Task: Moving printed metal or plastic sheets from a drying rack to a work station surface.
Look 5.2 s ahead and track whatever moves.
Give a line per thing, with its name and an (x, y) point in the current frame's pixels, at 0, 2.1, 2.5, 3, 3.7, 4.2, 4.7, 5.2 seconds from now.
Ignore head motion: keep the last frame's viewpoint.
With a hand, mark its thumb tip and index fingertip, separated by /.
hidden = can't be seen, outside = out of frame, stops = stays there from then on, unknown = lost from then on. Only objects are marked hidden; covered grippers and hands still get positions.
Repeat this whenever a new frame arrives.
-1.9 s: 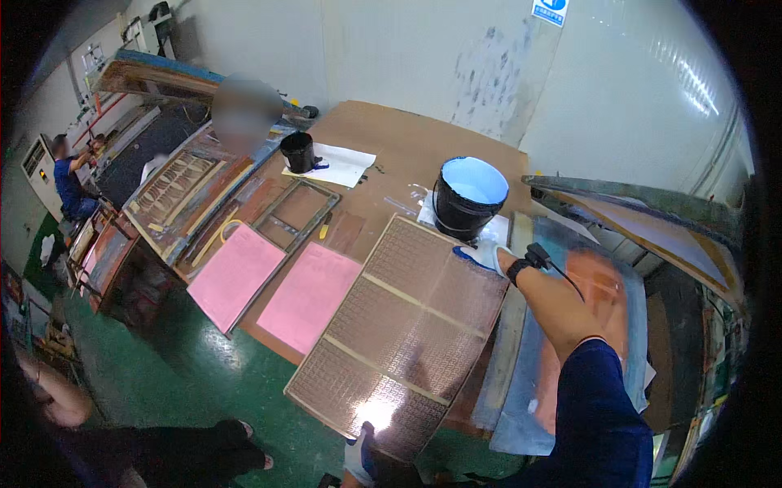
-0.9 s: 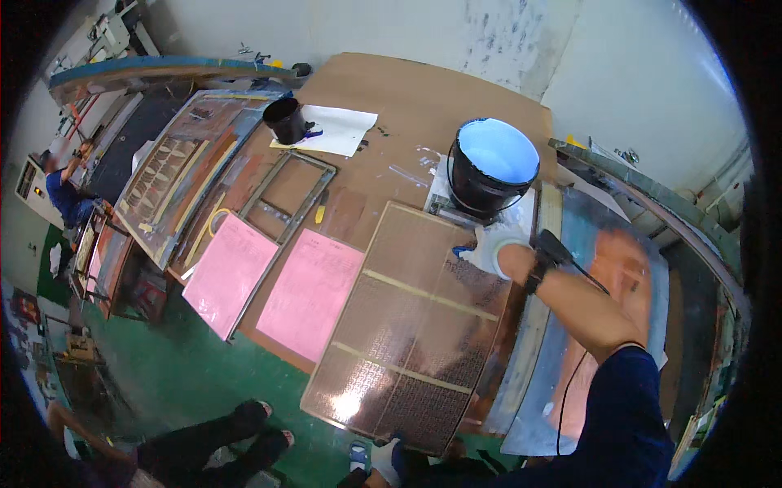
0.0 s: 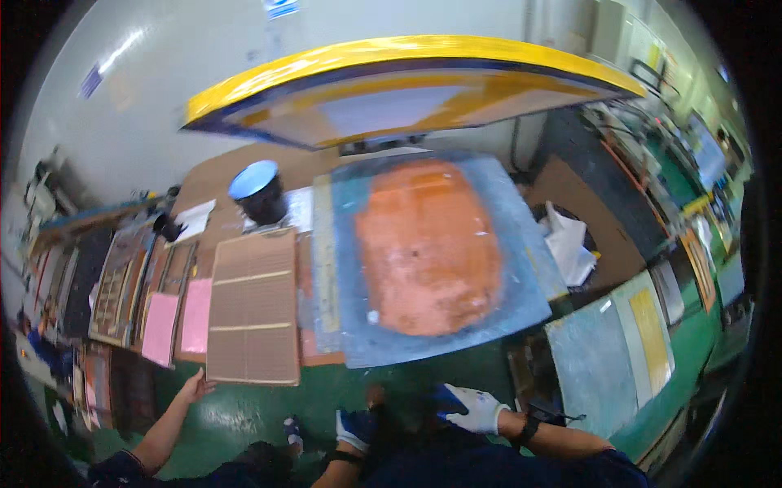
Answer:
left hand: (349, 413)/(363, 403) (683, 384)/(678, 394) (685, 367)/(680, 377) (708, 331)/(702, 338) (706, 332)/(702, 336) (720, 291)/(718, 292) stops
right hand: (444, 416)/(447, 385) outside (690, 421)/(684, 426) (702, 403)/(695, 411) (725, 352)/(724, 353) (726, 337)/(724, 340) (726, 333)/(725, 334) (731, 314)/(729, 316)

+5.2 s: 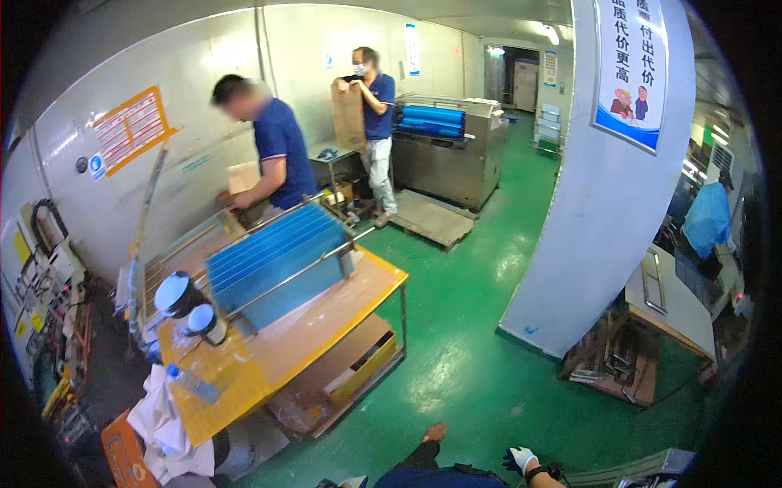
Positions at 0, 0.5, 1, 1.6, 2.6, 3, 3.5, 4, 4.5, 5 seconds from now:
left hand: (364, 466)/(361, 469) (448, 344)/(444, 350) (445, 438)/(438, 442) (461, 380)/(454, 390) (447, 395)/(442, 408) (452, 387)/(445, 400) (446, 385)/(443, 383) (516, 351)/(512, 358) (603, 354)/(597, 363) (659, 370)/(652, 379)
right hand: (512, 449)/(505, 453) (553, 430)/(554, 426) (562, 364)/(562, 363) (564, 351)/(563, 353) (546, 353)/(546, 350) (556, 363)/(557, 360) (563, 387)/(562, 385) (579, 398)/(574, 410) (603, 420)/(593, 431) (617, 442)/(604, 449)

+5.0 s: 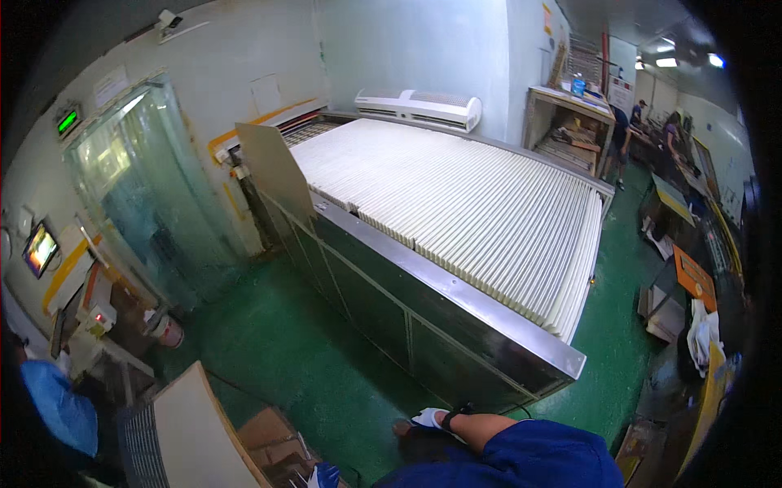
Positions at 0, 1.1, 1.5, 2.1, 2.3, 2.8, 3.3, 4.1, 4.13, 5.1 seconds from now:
left hand: (315, 468)/(330, 465) (359, 240)/(378, 238) (454, 291)/(473, 286) (531, 350)/(549, 329) (538, 353)/(556, 332) (536, 349)/(548, 329) (550, 346)/(557, 327) (550, 337)/(562, 318) (550, 337)/(562, 318) (544, 335)/(558, 319)
right hand: (409, 423)/(416, 422) (470, 448)/(462, 447) outside unknown

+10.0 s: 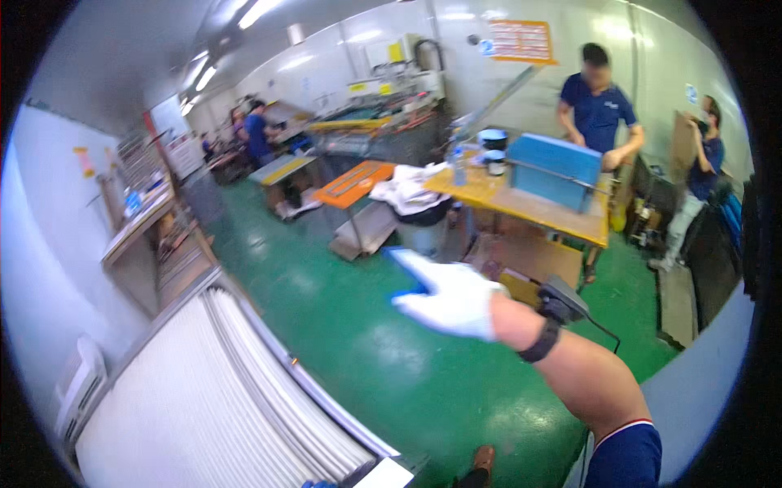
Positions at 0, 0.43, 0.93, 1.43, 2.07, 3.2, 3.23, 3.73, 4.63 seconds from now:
left hand: outside outside outside/(298, 481) outside/(308, 477) outside/(302, 487) outside outside outside/(299, 487) outside/(306, 487)
right hand: (405, 301)/(406, 260) (197, 330)/(196, 305) (434, 423)/(438, 408) (465, 461)/(471, 453) (483, 463)/(489, 455) (482, 461)/(486, 458) (482, 461)/(487, 458) (483, 463)/(489, 459) (490, 469)/(493, 466)

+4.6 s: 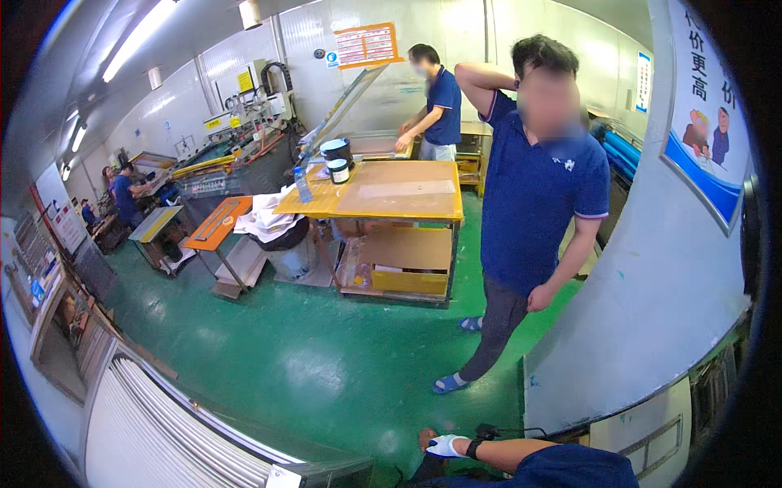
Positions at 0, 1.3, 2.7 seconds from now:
right hand: (424, 452)/(429, 448) (436, 453)/(443, 451) (446, 447)/(449, 447)

